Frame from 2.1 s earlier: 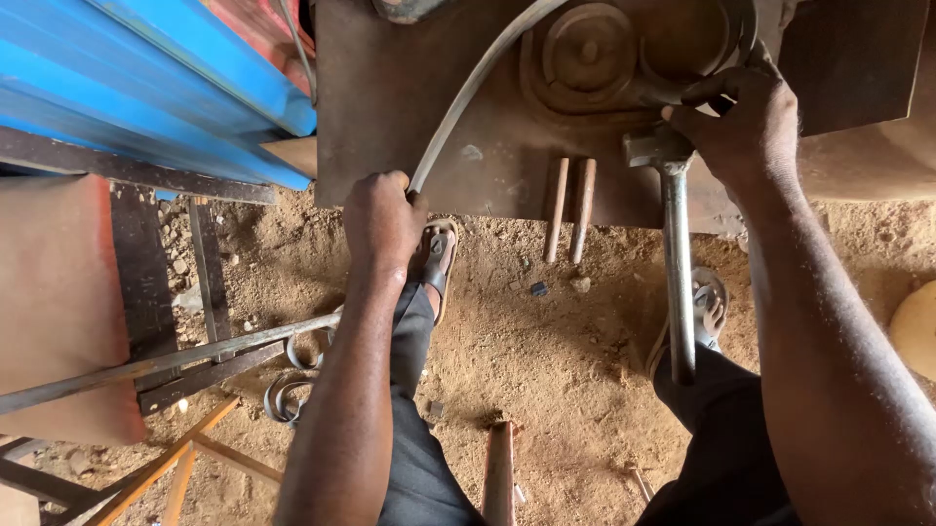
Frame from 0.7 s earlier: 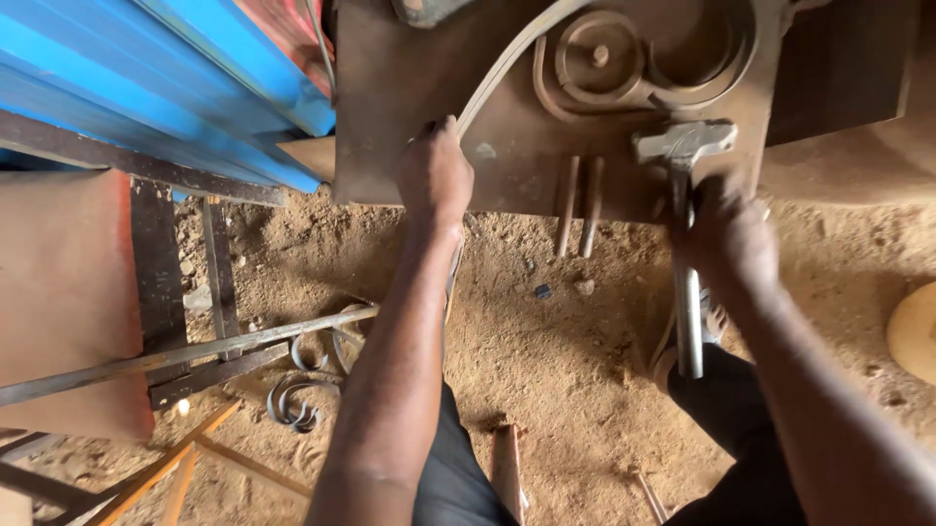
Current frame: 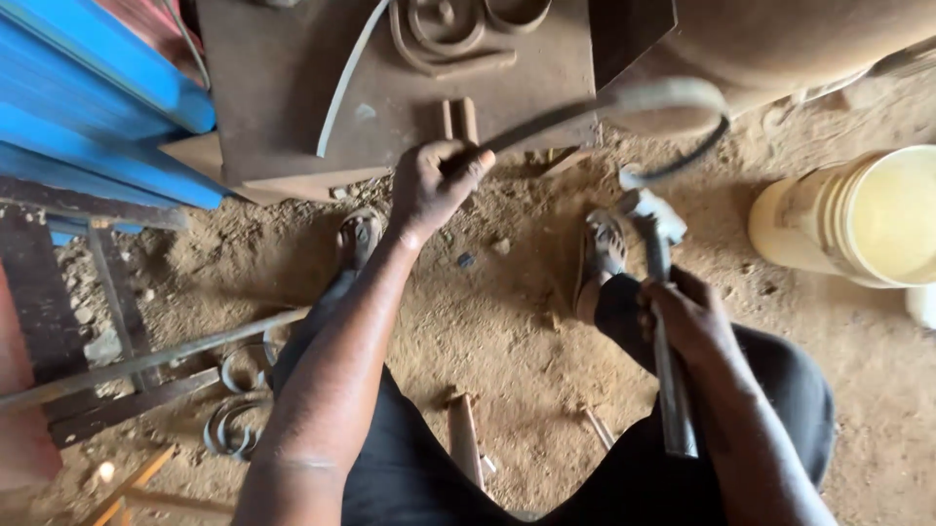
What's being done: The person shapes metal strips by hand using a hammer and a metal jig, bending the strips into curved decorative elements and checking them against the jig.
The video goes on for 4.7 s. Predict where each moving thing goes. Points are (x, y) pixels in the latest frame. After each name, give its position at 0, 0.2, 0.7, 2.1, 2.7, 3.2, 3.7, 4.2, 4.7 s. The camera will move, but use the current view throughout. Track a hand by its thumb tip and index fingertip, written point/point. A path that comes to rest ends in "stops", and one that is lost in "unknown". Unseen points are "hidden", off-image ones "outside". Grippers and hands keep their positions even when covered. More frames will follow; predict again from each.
steel hammer with metal handle: (661, 300) (674, 288) (604, 261) (586, 160) (579, 140) stops
curved metal strip with hooked end: (651, 95) (587, 156) (530, 162) (500, 211) outside outside outside outside (396, 12)
curved metal strip with hooked end: (371, 22) (371, 22) (371, 22) (371, 22) (371, 22) outside outside outside outside
left hand: (489, 155)/(483, 160) (461, 185)/(449, 188) (418, 176)/(394, 184) (371, 218)/(354, 209) (355, 120)/(353, 133) (352, 111)/(350, 109) (354, 113)/(352, 114) (355, 120)/(351, 115) (340, 103)/(338, 129)
right hand: (651, 286)/(646, 289) (659, 278)/(654, 283) (589, 282)/(599, 213) (584, 160)/(591, 127) (589, 62)/(585, 25) (559, 26)/outside (546, 7)/outside (538, 7)/outside (553, 16)/outside

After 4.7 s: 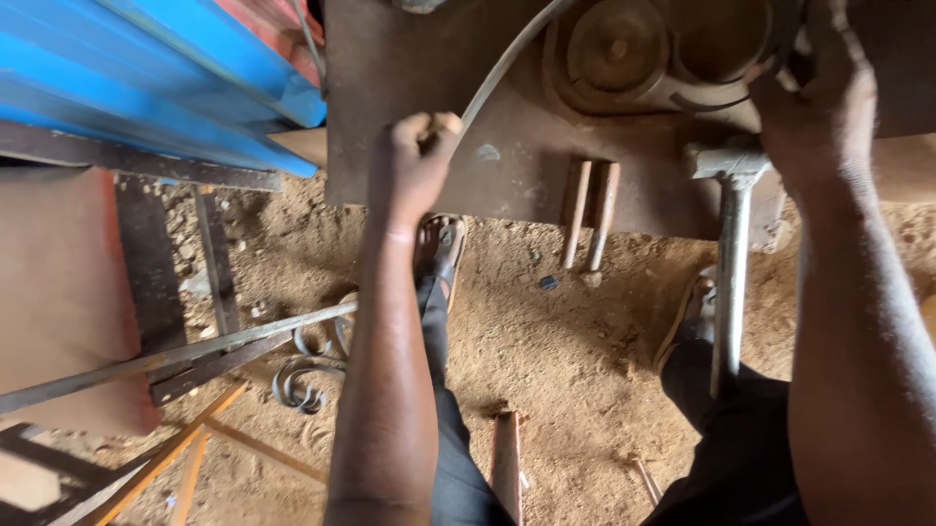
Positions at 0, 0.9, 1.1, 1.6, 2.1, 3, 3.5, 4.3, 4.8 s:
curved metal strip with hooked end: (541, 20) (495, 63) (492, 65) (487, 69) (501, 53) (510, 45) (516, 42) (504, 55) (510, 43)
curved metal strip with hooked end: (544, 22) (497, 63) (494, 65) (489, 70) (502, 54) (510, 46) (515, 43) (508, 56) (522, 45)
left hand: (449, 121)/(440, 147) (428, 175)/(426, 176) (429, 173)/(426, 177) (426, 165)/(419, 157) (424, 170)/(417, 157) (426, 173)/(425, 181) (428, 173)/(426, 187) (425, 170)/(426, 178) (423, 177)/(426, 179)
right hand: (751, 69)/(781, 10) (748, 104)/(755, 91) (749, 108)/(750, 93) (746, 105)/(751, 92) (750, 105)/(762, 89) (748, 111)/(759, 86) (744, 110)/(761, 85) (748, 110)/(754, 91) (766, 99)/(771, 81)

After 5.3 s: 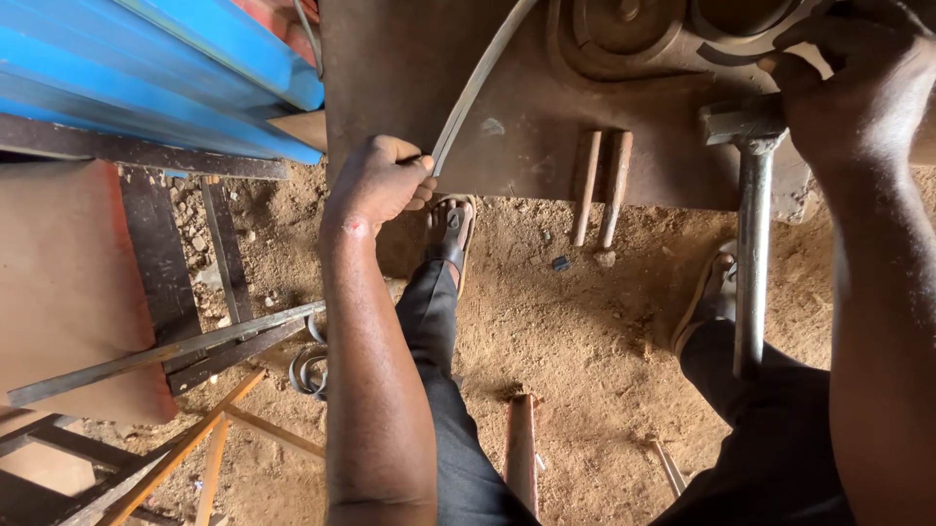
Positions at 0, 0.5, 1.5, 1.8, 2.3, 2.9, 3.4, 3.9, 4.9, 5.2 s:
steel hammer with metal handle: (753, 219) (753, 219) (753, 219) (753, 219) (753, 219) (753, 219) (753, 219) (753, 219) (776, 218) (819, 294)
curved metal strip with hooked end: (512, 22) (507, 32) (504, 34) (517, 16) (517, 15) (524, 4) outside outside (606, 220) (612, 226)
curved metal strip with hooked end: (516, 25) (510, 33) (507, 36) (520, 17) (520, 16) (527, 6) outside (444, 174) stops
left hand: (428, 159)/(430, 163) (432, 159)/(434, 167) (431, 158)/(433, 166) (431, 158)/(430, 167) (429, 160)/(429, 169) (428, 160)/(429, 167) (428, 155)/(429, 166) (529, 168)/(492, 78) (551, 226)/(562, 205) (564, 217)/(566, 189)
right hand: (787, 73)/(796, 48) (781, 59)/(786, 51) (784, 61)/(792, 53) (784, 66)/(791, 40) (776, 66)/(786, 46) (771, 69)/(785, 50) (775, 55)/(788, 40) (775, 228)/(782, 221) (754, 291)/(761, 301) (740, 381)/(758, 371)

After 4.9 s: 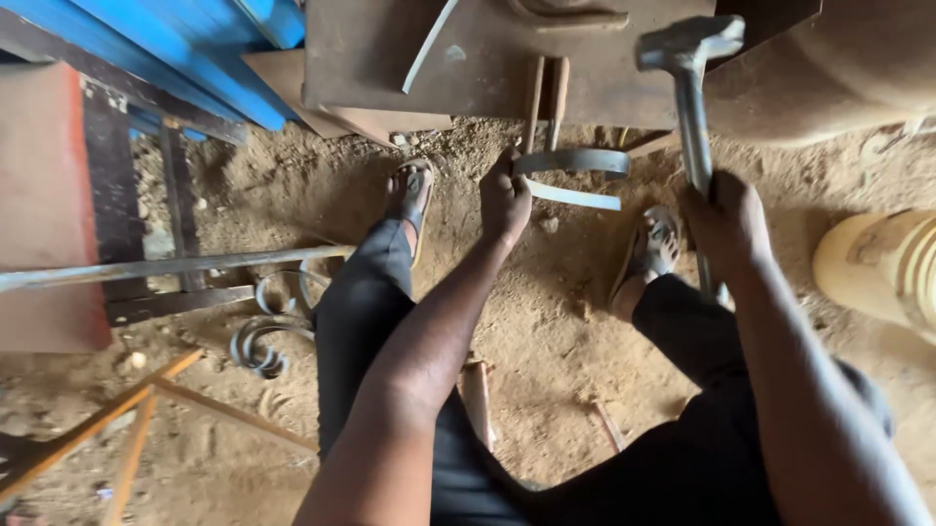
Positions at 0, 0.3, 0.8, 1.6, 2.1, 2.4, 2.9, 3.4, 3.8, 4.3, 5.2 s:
steel hammer with metal handle: (695, 139) (731, 170) (704, 178) (686, 178) (776, 174) (772, 158) (767, 156) (771, 151) (765, 179) (780, 200) (710, 192)
curved metal strip with hooked end: (563, 164) (568, 178) (574, 141) (578, 146) (571, 143) (574, 168) (557, 201) (575, 165) (574, 157) (579, 174) (639, 171)
left hand: (516, 172)/(525, 152) (527, 172)/(527, 147) (535, 143)/(540, 136) (535, 137)/(533, 148) (532, 136)/(534, 146) (545, 140)/(548, 148) (537, 154)/(538, 160) (547, 151)/(551, 154) (542, 142)/(542, 143) (549, 156)/(552, 163) (553, 155)/(566, 153)
right hand: (685, 188)/(691, 201) (681, 239)/(693, 230) (670, 236)/(681, 234) (651, 234)/(661, 235) (699, 216)/(713, 218) (696, 206)/(710, 213) (698, 200)/(709, 207) (704, 192)/(715, 201) (691, 219)/(702, 219) (694, 243)/(703, 233) (653, 242)/(660, 228)

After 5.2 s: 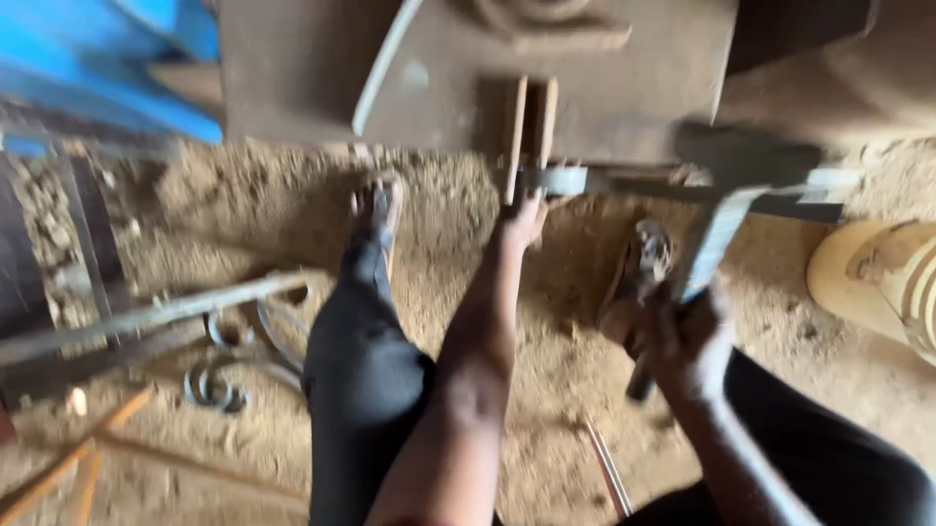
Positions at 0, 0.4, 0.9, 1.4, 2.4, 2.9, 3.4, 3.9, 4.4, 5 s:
steel hammer with metal handle: (717, 234) (658, 247) (681, 229) (659, 151) (661, 167) stops
curved metal strip with hooked end: (629, 180) (701, 207) (701, 226) (529, 240) outside outside outside outside outside outside
curved metal strip with hooked end: (404, 18) (404, 18) (404, 18) (404, 18) (404, 18) outside outside outside outside outside
left hand: (533, 162)/(547, 157) (568, 165)/(585, 166) (600, 186)/(603, 185) (507, 211)/(520, 217) (402, 110)/(401, 101) (398, 91)/(396, 86) (398, 98)/(390, 87) (395, 102)/(387, 92) (393, 101)/(383, 88) (367, 80)/(359, 110)
right hand: (650, 294)/(658, 277) (624, 292)/(638, 266) (644, 286)/(652, 274) (647, 184)/(660, 151) (744, 34)/outside (642, 24)/outside (638, 21)/outside (633, 18)/outside (629, 22)/outside (655, 14)/outside

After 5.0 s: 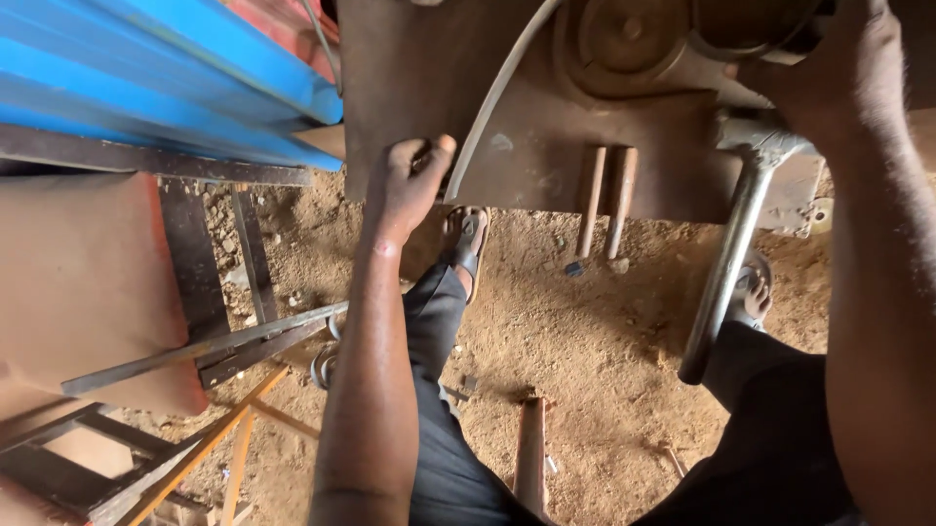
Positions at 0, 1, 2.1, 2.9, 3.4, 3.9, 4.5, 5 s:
steel hammer with metal handle: (739, 226) (739, 226) (739, 226) (739, 226) (739, 226) (739, 226) (729, 229) (844, 308)
curved metal strip with hooked end: (538, 20) (516, 45) (551, 6) outside outside (615, 286) (620, 217) (632, 206)
curved metal strip with hooked end: (541, 22) (518, 47) (554, 7) outside (450, 231) stops
left hand: (446, 141)/(438, 161) (458, 148)/(453, 163) (469, 153)/(456, 153) (468, 147)/(460, 153) (526, 223)/(515, 175) (594, 261)/(585, 279) (586, 214)/(583, 220) (565, 200)/(570, 209)
right hand: (742, 69)/outside (737, 67)/(762, 47) (816, 38)/outside (799, 24)/(786, 19) (870, 130)/(844, 122) (659, 313)/(647, 285) (722, 256)/(762, 237) (731, 381)/(789, 365)

